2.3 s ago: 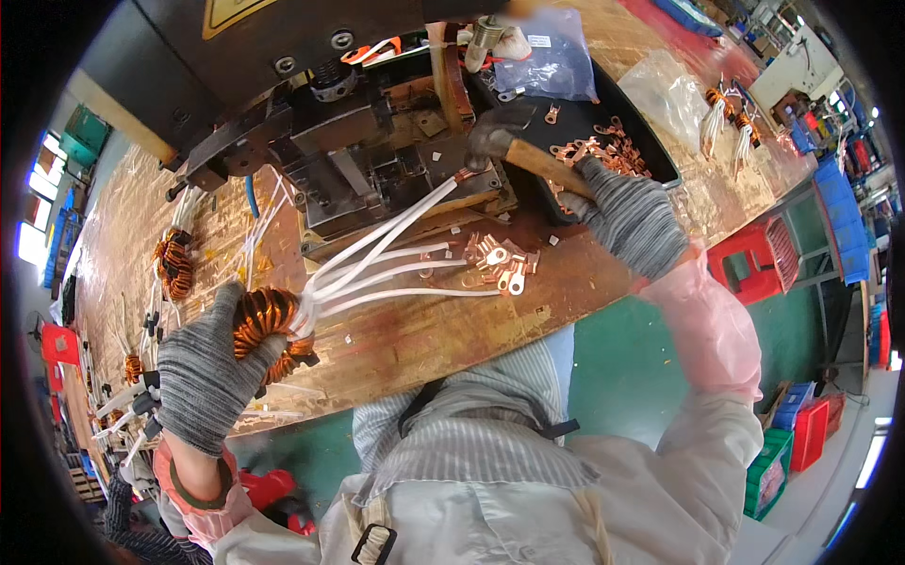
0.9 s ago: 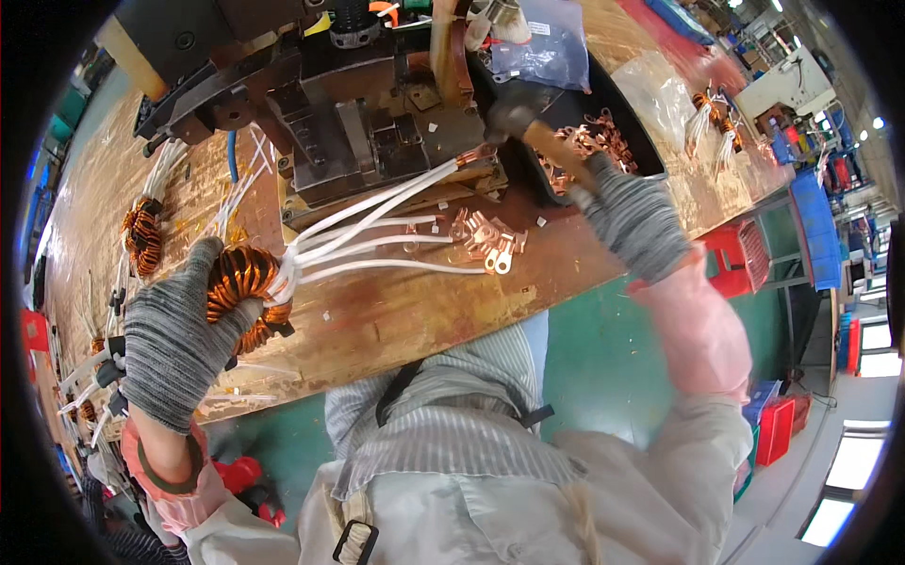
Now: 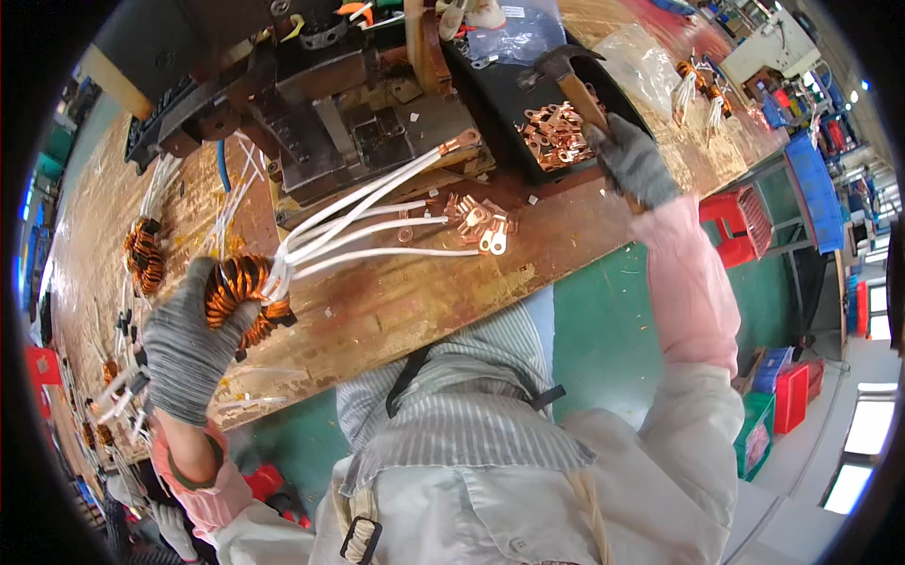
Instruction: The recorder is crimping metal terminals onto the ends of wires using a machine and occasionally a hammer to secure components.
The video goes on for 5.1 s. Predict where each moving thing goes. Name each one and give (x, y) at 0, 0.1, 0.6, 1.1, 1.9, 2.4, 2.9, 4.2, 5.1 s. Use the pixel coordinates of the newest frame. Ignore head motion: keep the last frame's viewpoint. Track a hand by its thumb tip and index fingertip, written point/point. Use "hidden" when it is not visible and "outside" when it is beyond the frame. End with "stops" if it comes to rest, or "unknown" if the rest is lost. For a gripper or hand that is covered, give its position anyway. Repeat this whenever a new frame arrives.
wooden-handled hammer: (577, 92) (586, 95) (591, 121) stops
copper coil with white leads: (243, 290) (242, 301) (228, 344) (232, 328) (193, 325) (230, 320) (211, 319) (236, 316) (233, 313)
left hand: (250, 311)/(209, 264) (250, 314)/(208, 270) (240, 355)/(199, 317) (245, 339)/(213, 302) (210, 337)/(176, 298) (258, 334)/(242, 278) (294, 315)/(284, 292) (405, 259)/(410, 238) (427, 270)/(425, 257)
right hand: (581, 131)/(588, 135) (590, 114)/(596, 117) (484, 193)/(478, 220) (483, 196)/(482, 235) (441, 319)/(420, 276) (408, 313)/(396, 281) (407, 308)/(416, 287) (455, 206)/(469, 185) (433, 211)/(444, 190)

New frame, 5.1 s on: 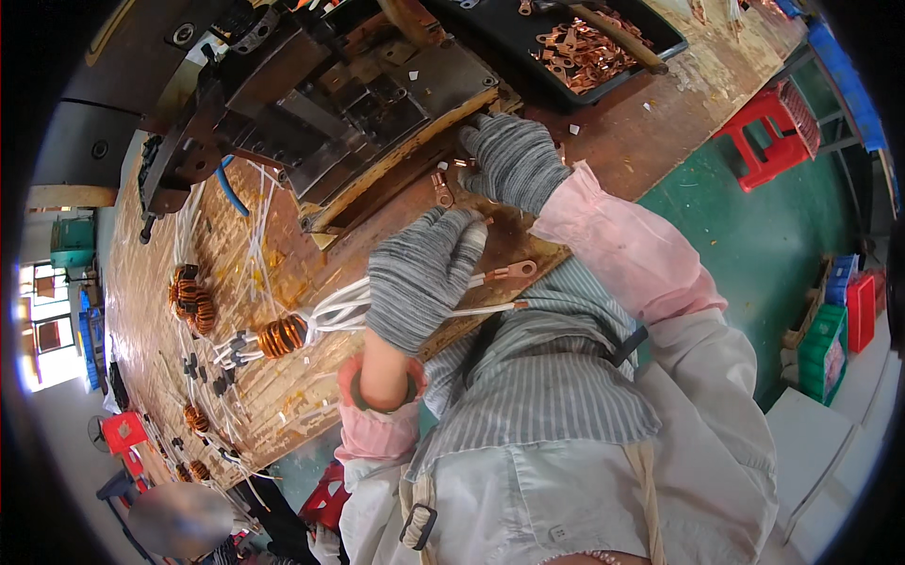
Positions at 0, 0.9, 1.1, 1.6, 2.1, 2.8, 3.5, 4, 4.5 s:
copper coil with white leads: (281, 336) (294, 333) (293, 333) (291, 333) (293, 336) (285, 338) (215, 359) (183, 323) (179, 317)
copper ring terminal: hidden (505, 210) (500, 212) (499, 214) (481, 226) (476, 220) (434, 185) (375, 138) (360, 124)
left hand: (476, 234)/(470, 220) (461, 235)/(465, 215) (462, 233)/(465, 215) (467, 238)/(465, 219) (456, 246)/(459, 223) (296, 326)/(255, 289) (242, 362)/(203, 341) (213, 339)/(179, 316) (201, 334)/(174, 313)
right hand: (467, 166)/(474, 141) (515, 219)/(501, 202) (511, 223)/(497, 207) (508, 216)/(495, 195) (501, 225)/(484, 209) (488, 219)/(480, 201) (453, 174)/(447, 163) (392, 118)/(384, 112) (371, 105)/(364, 100)

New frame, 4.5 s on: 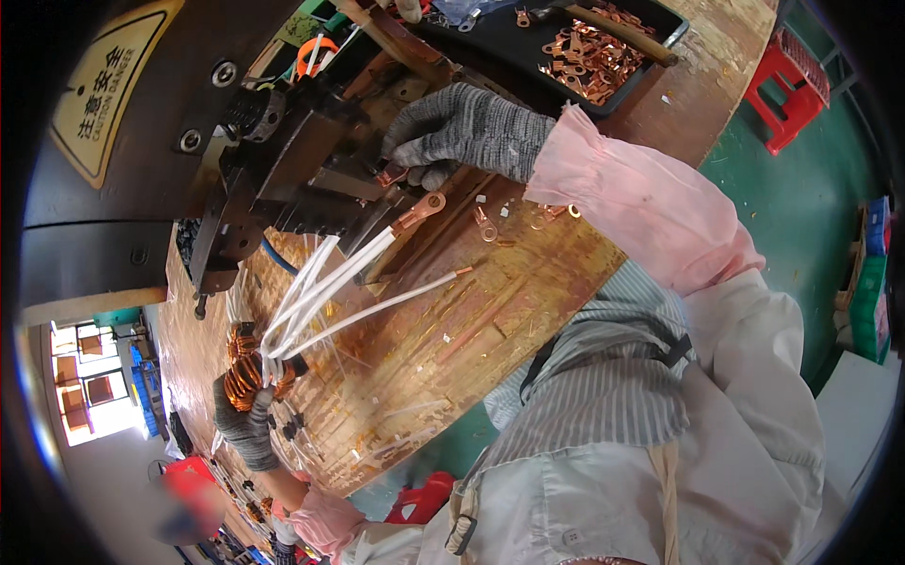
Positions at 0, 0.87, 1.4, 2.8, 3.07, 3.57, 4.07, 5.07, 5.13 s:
copper coil with white leads: (246, 379) (246, 380) (250, 407) (320, 377) (320, 378) (358, 358) (324, 378) outside outside
copper ring terminal: (390, 175) (381, 173) (432, 226) (470, 279) (469, 273) (495, 264) hidden hidden hidden
left hand: (268, 387)/(237, 370) (267, 387)/(237, 369) (276, 412)/(239, 393) (445, 307)/(436, 290) (447, 300)/(437, 285) (392, 351)/(347, 312) (329, 385)/(301, 369) (493, 327)/(473, 312) (475, 330)/(456, 318)
right hand: (397, 156)/(388, 151) (441, 116)/(435, 109) (498, 138)/(489, 145) (486, 265)/(497, 286) (484, 259)/(495, 276) (505, 280)/(485, 231) (403, 355)/(381, 339) (714, 10)/(705, 1) outside

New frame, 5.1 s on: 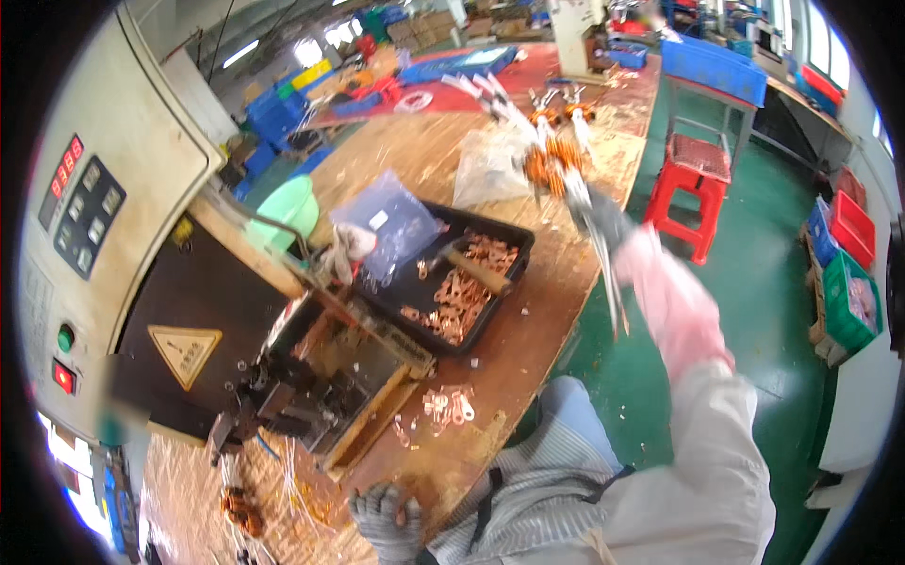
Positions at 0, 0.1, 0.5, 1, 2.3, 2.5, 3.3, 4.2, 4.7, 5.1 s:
copper coil with white leads: (553, 165) (524, 138) hidden hidden (524, 123) (524, 123) (524, 123) hidden hidden hidden
copper coil with white leads: (240, 508) (240, 508) (240, 508) (246, 517) (333, 538) (340, 529) (338, 505) (323, 515) (305, 513) (318, 511)
left hand: (413, 503)/(394, 492) (401, 505)/(385, 497) (260, 531)/(237, 523) (235, 501)/(217, 489) (344, 545)/(304, 538) (338, 540)/(308, 524) (352, 517)/(322, 488) (372, 506)/(353, 489) (376, 502)/(362, 489) (422, 495)/(411, 474)
right hand: (564, 202)/(560, 194) (548, 163)/(545, 154) (565, 246)/(555, 232) (595, 330)/(589, 324) (415, 534)/(396, 517) (422, 528)/(400, 513) (412, 484)/(409, 465) (435, 468)/(434, 449) (392, 483)/(384, 468) (452, 481)/(445, 475)

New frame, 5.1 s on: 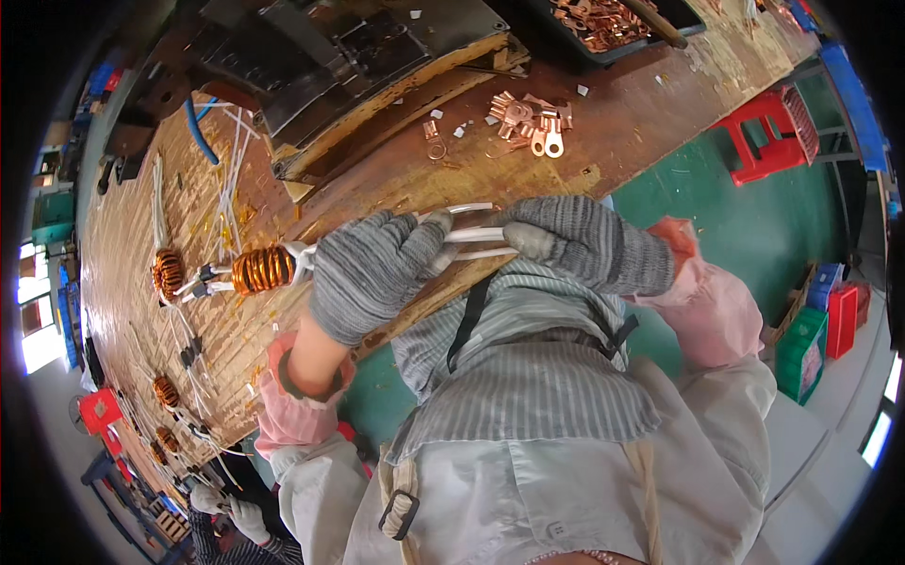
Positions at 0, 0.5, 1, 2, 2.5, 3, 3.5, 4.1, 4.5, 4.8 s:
copper coil with white leads: (263, 270) (254, 274) (259, 274) (278, 256) (274, 260) (273, 262) (274, 261) (277, 273) (253, 274) (240, 279)
copper ring terminal: hidden hidden hidden (526, 182) (529, 183) (524, 188) (507, 189) (492, 196) (502, 206) (494, 186)
left hand: (445, 255)/(438, 216) (421, 242)/(411, 208) (472, 209)/(465, 179) (482, 190)/(487, 175) (485, 193)/(489, 180) (488, 198)/(486, 185) (492, 205)/(483, 184) (330, 277)/(266, 208) (279, 285)/(246, 241) (268, 274)/(225, 250)
right hand: (522, 248)/(501, 232) (556, 147)/(546, 131) (501, 113)/(479, 92) (543, 186)/(527, 178) (549, 181)/(532, 176) (545, 186)/(527, 180) (529, 186)/(516, 176) (516, 191)/(500, 187) (519, 195)/(507, 188) (519, 179)/(514, 166)

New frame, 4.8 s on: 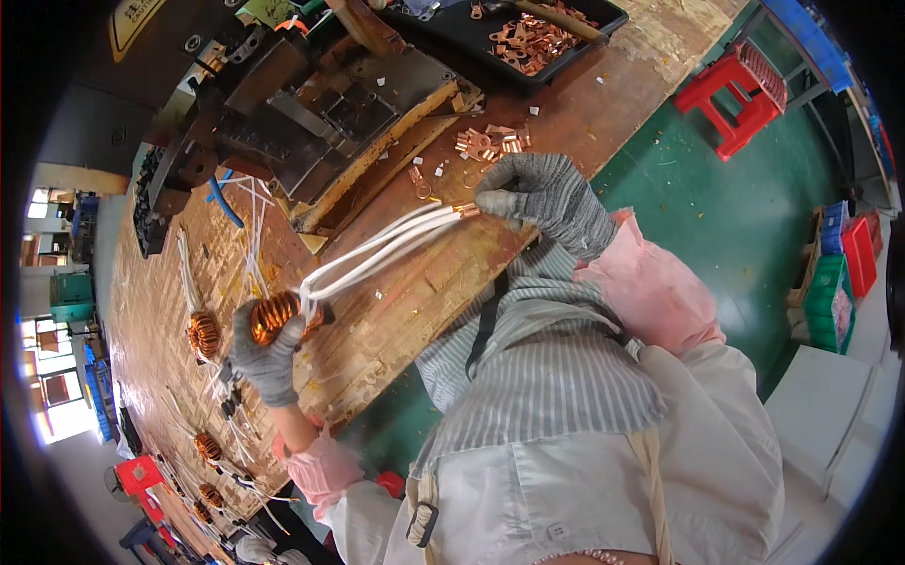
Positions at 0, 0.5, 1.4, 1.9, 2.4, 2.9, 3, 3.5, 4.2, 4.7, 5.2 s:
copper coil with white leads: (276, 316) (197, 332) (201, 314) (204, 312) (204, 337) (203, 339) (205, 351) (238, 334) (258, 330) (261, 329) (280, 312)
copper ring terminal: (471, 209) (371, 165) (342, 132) (338, 125) (334, 146) (362, 185) (385, 210) (420, 215) (483, 225) (496, 253) (482, 233)
left hand: (299, 317)/(258, 302) (225, 344)/(190, 334) (209, 326)/(196, 324) (209, 326)/(199, 325) (210, 323)/(198, 323) (218, 334)/(200, 328) (220, 348)/(198, 337) (263, 355)/(223, 334) (337, 301)/(322, 282) (345, 305)/(328, 291) (381, 246)/(366, 210)
right hand: (488, 198)/(485, 190) (391, 142)/(377, 142) (352, 111)/(345, 112) (345, 103)/(341, 105) (372, 82)/(369, 79) (434, 90)/(424, 86) (436, 92)/(426, 95) (405, 241)/(415, 221) (404, 164)/(394, 168) (423, 235)/(422, 222) (402, 206)/(394, 188)

